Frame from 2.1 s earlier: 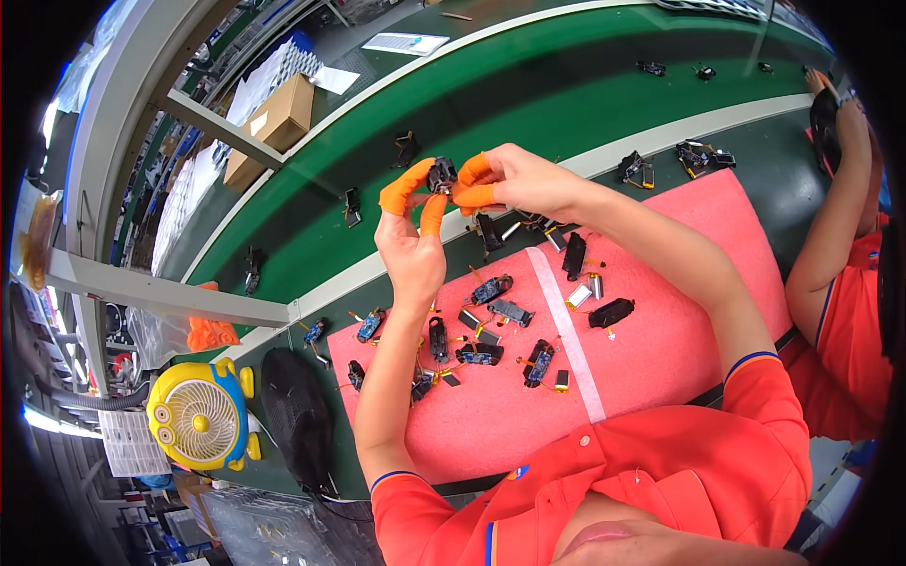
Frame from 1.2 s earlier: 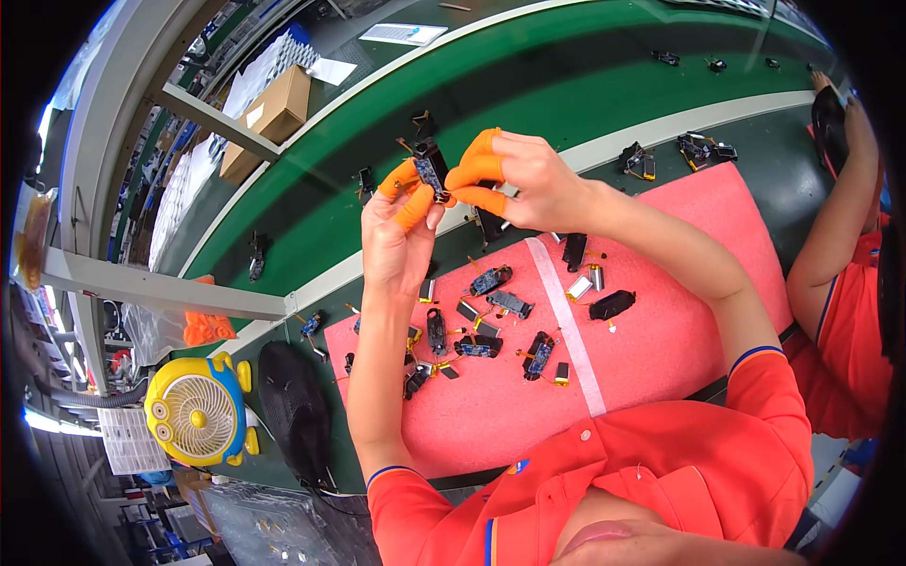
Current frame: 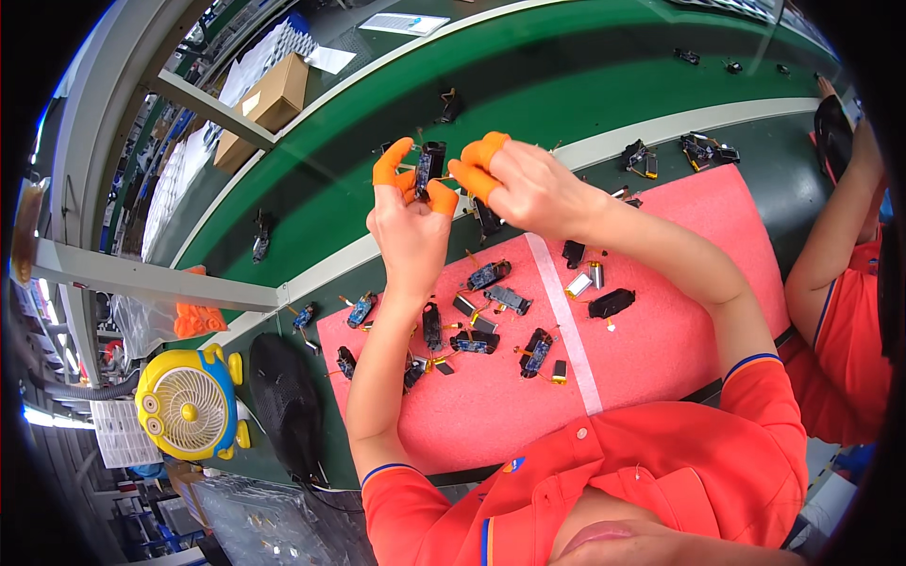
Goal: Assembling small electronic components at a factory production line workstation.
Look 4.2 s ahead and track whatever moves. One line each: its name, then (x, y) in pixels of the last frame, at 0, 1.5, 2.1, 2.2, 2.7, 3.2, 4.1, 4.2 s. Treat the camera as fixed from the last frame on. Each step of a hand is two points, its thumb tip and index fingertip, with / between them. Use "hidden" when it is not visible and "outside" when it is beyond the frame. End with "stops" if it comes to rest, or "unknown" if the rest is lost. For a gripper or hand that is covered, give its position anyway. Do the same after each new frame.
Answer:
black circuit module with battery: (430, 167) (456, 170) (450, 163) (450, 160) (460, 161) (452, 183) (572, 100) (576, 99)
black circuit module with battery: (450, 103) (450, 103) (450, 103) (450, 103) (450, 103) (450, 103) (450, 103) (555, 62)
left hand: (434, 184)/(412, 151) (462, 192)/(438, 140) (444, 178)/(444, 143) (441, 180)/(439, 147) (453, 186)/(449, 150) (472, 194)/(447, 166) (450, 187)/(426, 132) (462, 193)/(447, 139)
right hand: (488, 189)/(466, 165) (476, 192)/(455, 149) (502, 176)/(461, 166) (504, 168)/(466, 153) (504, 203)/(476, 186) (480, 201)/(457, 160) (558, 90)/(558, 64) (549, 86)/(554, 62)

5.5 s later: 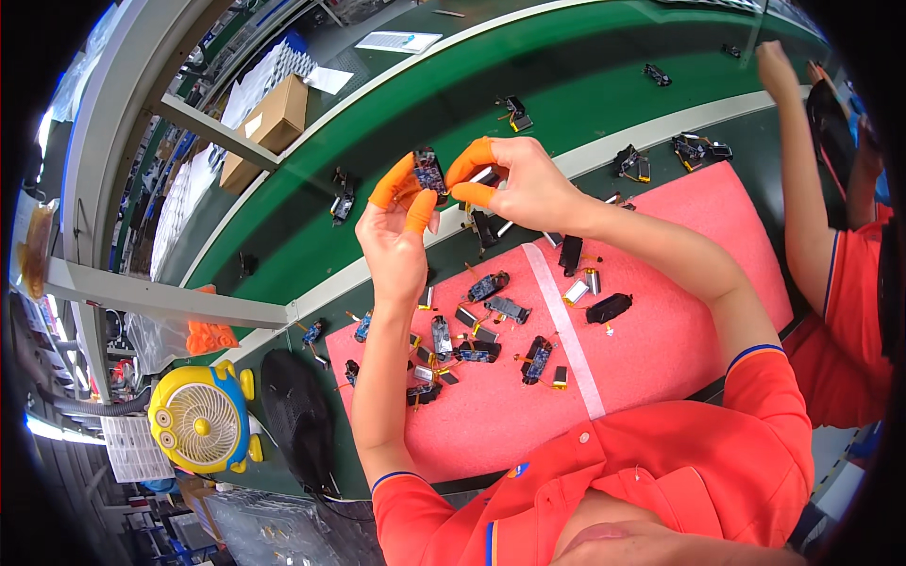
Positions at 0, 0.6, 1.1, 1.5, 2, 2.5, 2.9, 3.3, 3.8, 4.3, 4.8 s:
black circuit module with battery: (429, 173) (432, 177) (431, 178) (434, 181) (433, 184) (433, 189) (418, 193) (436, 192) (447, 194) (444, 211) (459, 213)
left hand: (430, 193)/(415, 158) (435, 193)/(424, 161) (426, 193)/(417, 163) (435, 193)/(428, 162) (432, 197)/(428, 164) (448, 206)/(442, 170) (438, 200)/(419, 165) (457, 202)/(444, 168) (462, 208)/(444, 178) (459, 211)/(438, 189) (462, 217)/(439, 189)
right hand: (460, 191)/(456, 181) (464, 193)/(458, 175) (465, 190)/(454, 175) (469, 192)/(462, 177) (473, 192)/(463, 175) (467, 203)/(456, 188) (482, 202)/(467, 188) (493, 220)/(470, 203) (479, 206)/(449, 164) (473, 224)/(448, 183) (475, 215)/(448, 187)

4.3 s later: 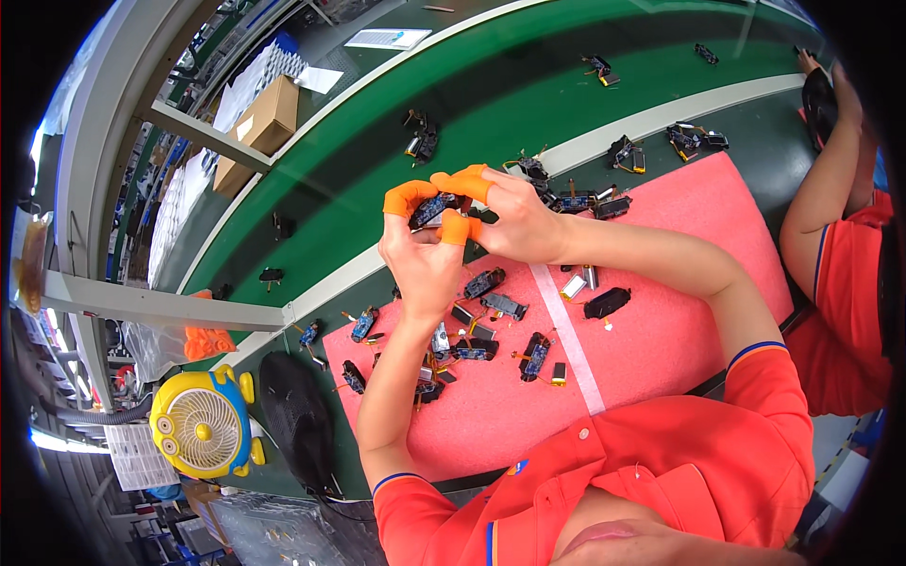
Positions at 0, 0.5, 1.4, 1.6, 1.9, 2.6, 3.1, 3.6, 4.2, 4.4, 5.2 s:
black circuit module with battery: (433, 209) (452, 211) (631, 53) stops
black circuit module with battery: (600, 69) (600, 69) (576, 43) (573, 41) (479, 141) (447, 144) (431, 148) (436, 151) (451, 157) stops
left hand: (451, 207)/(430, 186) (455, 214)/(431, 186) (463, 218)/(468, 159) (479, 201)/(478, 151) (412, 166)/(403, 137) (438, 175)/(416, 136) (427, 176)/(412, 145) (419, 178)/(418, 151) (436, 187)/(433, 151) (448, 184)/(436, 149) (451, 181)/(436, 144)
right hand: (467, 220)/(440, 179) (468, 212)/(439, 184) (610, 70)/(618, 54) (560, 52)/(564, 37) (421, 184)/(407, 143) (454, 180)/(446, 183) (458, 175)/(454, 162) (463, 178)/(456, 161) (474, 182)/(464, 166) (470, 185)/(459, 163) (490, 199)/(472, 180)

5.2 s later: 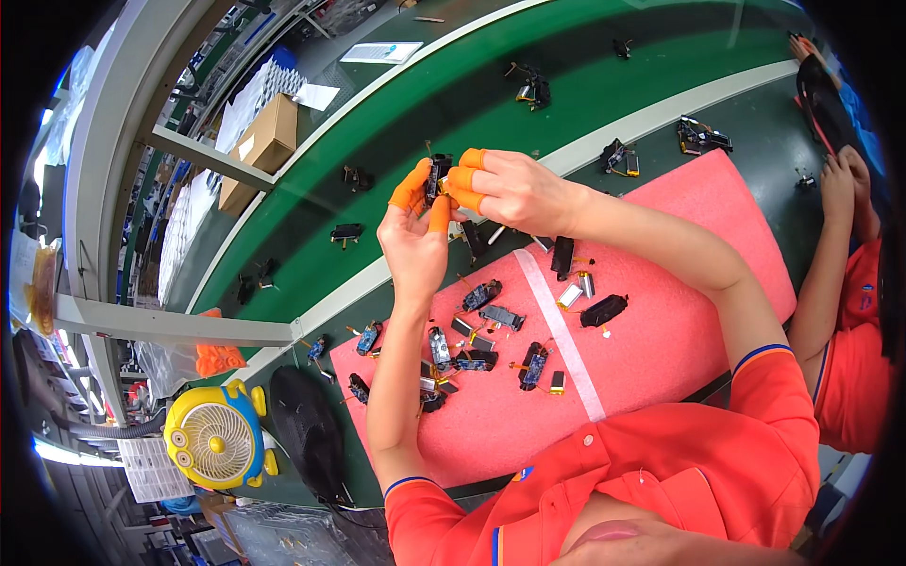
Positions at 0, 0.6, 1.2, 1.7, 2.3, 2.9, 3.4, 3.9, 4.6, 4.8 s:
black circuit module with battery: (437, 177) (436, 192) (448, 198) (456, 177) (626, 82) stops
black circuit module with battery: (531, 88) (531, 88) (531, 88) (531, 88) (601, 80) (655, 130) stops
black circuit module with battery: (355, 178) (355, 178) (355, 178) (355, 178) (355, 178) (393, 140) (394, 190) (418, 175) (418, 167) (439, 176)
left hand: (443, 197)/(427, 162) (462, 208)/(438, 166) (452, 207)/(416, 155) (447, 206)/(421, 156) (457, 217)/(446, 171) (389, 224)/(373, 196) (421, 197)/(408, 170) (429, 195)/(411, 163) (420, 194)/(404, 164) (426, 202)/(417, 174)
right hand: (482, 213)/(462, 195) (474, 204)/(450, 187) (460, 208)/(442, 181) (453, 184)/(443, 154) (605, 101)/(597, 82) (413, 150)/(421, 135) (438, 192)/(407, 165) (451, 198)/(445, 192) (446, 196)/(439, 183) (449, 191)/(443, 179)

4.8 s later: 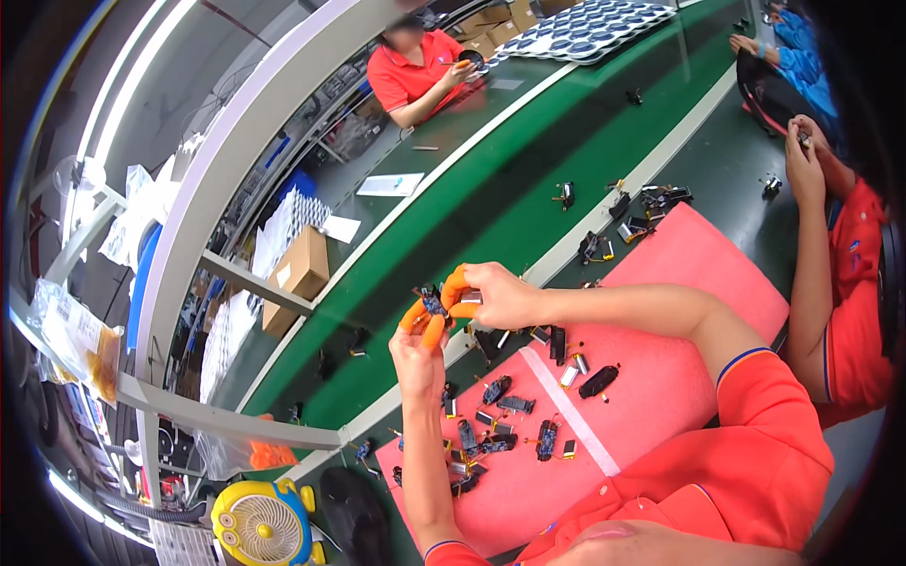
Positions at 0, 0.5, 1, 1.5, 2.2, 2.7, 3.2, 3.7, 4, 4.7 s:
black circuit module with battery: (432, 301) (398, 310) (391, 325) (397, 320) (411, 320) (425, 320) (426, 311) (504, 240) (552, 196) (552, 196)
black circuit module with battery: hidden hidden hidden hidden (484, 263) (484, 263) (484, 263) (484, 263) (467, 273) (429, 295)
left hand: (439, 318)/(429, 296) (433, 311)/(424, 290) (435, 313)/(426, 291) (444, 312)/(426, 288) (455, 312)/(439, 286) (459, 312)/(441, 293) (454, 318)/(423, 289) (466, 315)/(440, 280) (468, 317)/(467, 286) (440, 315)/(422, 289)
right hand: (454, 307)/(448, 298) (455, 309)/(444, 296) (460, 306)/(448, 298) (461, 309)/(448, 295) (489, 306)/(454, 306) (471, 309)/(443, 286) (459, 305)/(445, 281) (524, 207)/(515, 186) (490, 281)/(468, 256) (459, 307)/(455, 310)

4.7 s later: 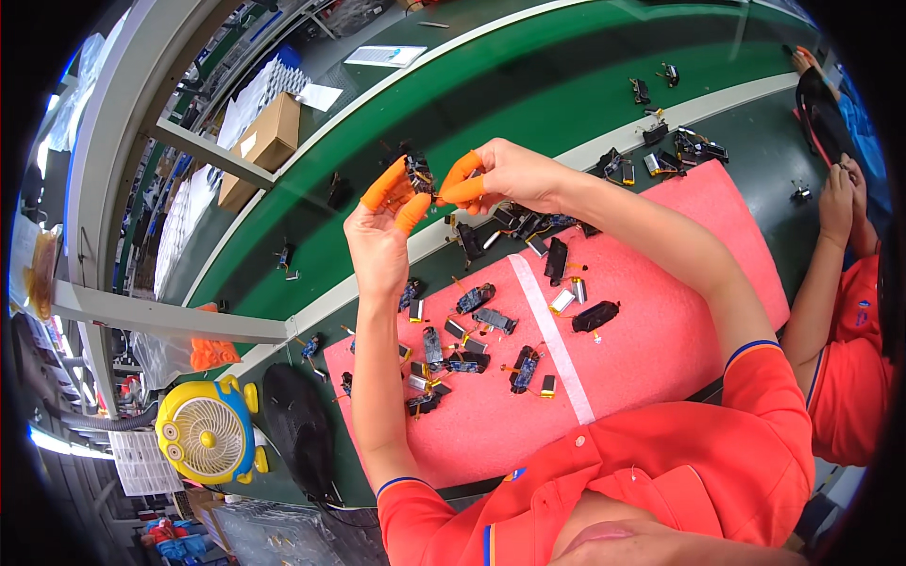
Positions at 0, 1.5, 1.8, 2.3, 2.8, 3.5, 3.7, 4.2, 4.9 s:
black circuit module with battery: (419, 174) (423, 182) (429, 186) (415, 192) (429, 196) (435, 191) (439, 194) (574, 81) (574, 81)
black circuit module with battery: (417, 141) (417, 141) (417, 141) (417, 141) (417, 141) (417, 141) (417, 141) (492, 104) (403, 177)
left hand: (425, 202)/(409, 165) (425, 197)/(420, 166) (430, 198)/(428, 170) (425, 204)/(403, 172) (453, 209)/(438, 172) (443, 196)/(413, 157) (453, 211)/(426, 163) (447, 207)/(436, 171) (424, 195)/(405, 164)
right hand: (451, 196)/(444, 198) (455, 188)/(448, 171) (458, 196)/(444, 182) (481, 196)/(453, 180) (484, 208)/(453, 199) (461, 194)/(446, 164) (461, 197)/(446, 173) (501, 95)/(487, 79) (437, 205)/(433, 199)

